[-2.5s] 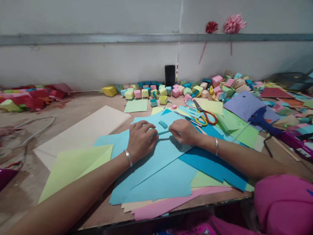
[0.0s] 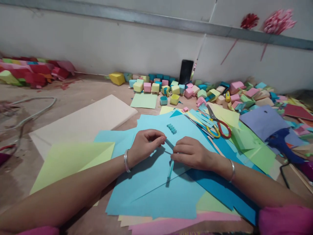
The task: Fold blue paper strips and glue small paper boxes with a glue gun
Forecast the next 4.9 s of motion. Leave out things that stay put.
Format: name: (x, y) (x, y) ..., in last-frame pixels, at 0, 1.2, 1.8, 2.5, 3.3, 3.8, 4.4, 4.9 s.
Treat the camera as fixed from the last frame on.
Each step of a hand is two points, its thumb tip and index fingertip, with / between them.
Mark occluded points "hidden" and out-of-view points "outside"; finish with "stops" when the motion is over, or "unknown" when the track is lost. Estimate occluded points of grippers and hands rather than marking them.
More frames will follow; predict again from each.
light blue paper strip: (171, 146) (172, 141) (172, 142) (173, 138) (173, 138) (170, 135) (165, 127) (162, 124)
thin metal craft knife: (199, 126) (199, 126) (199, 126) (199, 126) (199, 126) (199, 126) (194, 121) (186, 118)
left hand: (166, 139)/(166, 141) (171, 141)/(172, 143) (169, 142)/(171, 141) (166, 140)/(168, 138) (164, 138)/(167, 137) (163, 141)/(165, 140) (166, 134)/(162, 134) (163, 132)/(158, 130)
right hand: (175, 158)/(172, 159) (179, 143)/(179, 147) (179, 145)/(178, 150) (175, 145)/(177, 138) (176, 144)/(176, 138) (180, 141)/(179, 136) (199, 124)/(198, 125) (196, 122)/(191, 120)

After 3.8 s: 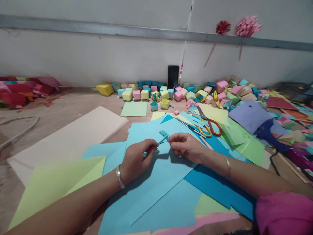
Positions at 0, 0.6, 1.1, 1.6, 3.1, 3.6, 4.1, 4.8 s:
light blue paper strip: (162, 142) (156, 134) (152, 132) (152, 131) (156, 136) (159, 139) (168, 148) (166, 146)
thin metal craft knife: (188, 126) (185, 123) (175, 123) (173, 132) (166, 133) (178, 128) (188, 124) (188, 124)
left hand: (155, 148)/(158, 147) (158, 141)/(153, 141) (154, 139)/(149, 138) (154, 140)/(149, 138) (158, 143)/(153, 143) (155, 145)/(155, 147) (160, 155)/(162, 156) (160, 153)/(161, 156)
right hand: (171, 146)/(170, 142) (191, 126)/(190, 127) (186, 126)/(181, 123) (182, 134)/(180, 131) (179, 138)/(170, 132) (180, 131)/(177, 125) (169, 150)/(169, 146) (171, 144)/(168, 142)

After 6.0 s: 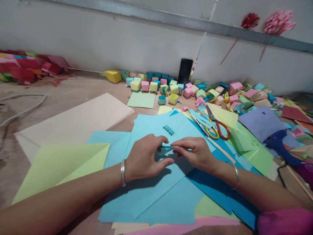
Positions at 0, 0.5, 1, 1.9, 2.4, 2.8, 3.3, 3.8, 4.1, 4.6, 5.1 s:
light blue paper strip: (167, 148) (172, 153) (172, 147) (172, 149) (173, 148) (175, 150) (172, 151) (171, 154) (171, 154) (170, 155) (172, 152)
left hand: (171, 158)/(167, 146) (173, 156)/(167, 158) (170, 148)/(168, 155) (171, 152)/(170, 153) (170, 151)/(171, 153) (173, 155)/(169, 162) (173, 154)/(169, 164) (176, 153)/(172, 158) (174, 154)/(173, 157) (175, 153)/(172, 156) (173, 157)/(172, 155)
right hand: (174, 148)/(171, 148) (176, 152)/(174, 156) (177, 147)/(177, 150) (177, 150)/(175, 153) (179, 149)/(178, 152) (177, 152)/(177, 156) (177, 153)/(172, 155) (177, 155)/(172, 155) (176, 155)/(172, 155) (176, 155)/(170, 153) (178, 152)/(173, 153)

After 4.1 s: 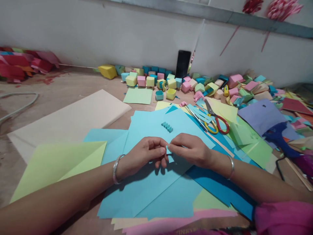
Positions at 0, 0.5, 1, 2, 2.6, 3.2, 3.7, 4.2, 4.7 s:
left hand: (171, 151)/(171, 153) (172, 150)/(170, 152) (170, 153)/(169, 152) (169, 153)/(170, 158) (172, 153)/(170, 156) (165, 154)/(165, 160) (171, 155)/(171, 159) (169, 156)/(164, 167) (168, 153)/(170, 154)
right hand: (173, 151)/(169, 151) (174, 151)/(167, 150) (175, 149)/(170, 149) (173, 156)/(169, 158) (173, 155)/(169, 156) (169, 153)/(172, 157) (176, 150)/(179, 157) stops

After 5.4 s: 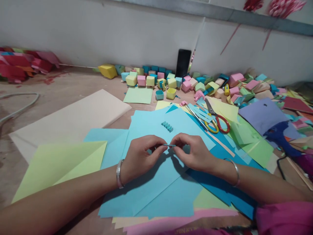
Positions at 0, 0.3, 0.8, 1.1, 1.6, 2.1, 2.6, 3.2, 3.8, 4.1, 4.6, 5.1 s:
light blue paper strip: (169, 146) (169, 146) (169, 144) (169, 146) (171, 154) (171, 155) (170, 154) (170, 153) (168, 155) (171, 147) (168, 144) (168, 147)
left hand: (166, 146)/(167, 148) (171, 151)/(169, 147) (175, 150)/(168, 148) (175, 153)/(169, 150) (173, 156)/(169, 153) (169, 154)/(170, 153) (167, 152)/(171, 153) (174, 155)/(169, 152) (170, 155)/(170, 159) (171, 146)/(170, 147) (172, 151)/(165, 146) (167, 151)/(166, 148)
right hand: (175, 149)/(172, 149) (175, 149)/(172, 152) (170, 150)/(176, 147) (171, 152)/(174, 149) (176, 154)/(174, 155) (177, 150)/(172, 152) (172, 150)/(172, 147) (174, 151)/(173, 151) (172, 155)/(174, 160) (173, 144)/(175, 147) (169, 149)/(167, 143) (171, 150)/(167, 147)

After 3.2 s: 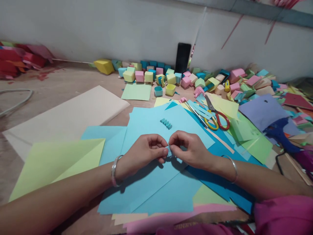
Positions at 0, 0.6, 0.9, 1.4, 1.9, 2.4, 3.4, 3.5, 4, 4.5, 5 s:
light blue paper strip: (169, 151) (167, 152) (170, 145) (167, 141) (167, 145) (168, 145) (169, 146) (169, 146) (168, 141) (168, 139) (167, 144)
left hand: (173, 152)/(168, 150) (169, 153)/(169, 156) (170, 143)/(169, 145) (171, 149)/(164, 144) (166, 149)/(165, 146) (165, 149)/(163, 146) (169, 149)/(169, 144) (168, 148)/(169, 147) (169, 146)/(165, 142) (170, 143)/(164, 140) (167, 146)/(165, 145)
right hand: (173, 148)/(172, 149) (171, 153)/(173, 157) (172, 141)/(173, 144) (168, 147)/(165, 140) (170, 147)/(166, 145) (170, 147)/(169, 146) (172, 144)/(171, 143) (170, 144)/(172, 145) (174, 141)/(167, 140) (171, 142)/(167, 141) (170, 144)/(169, 145)

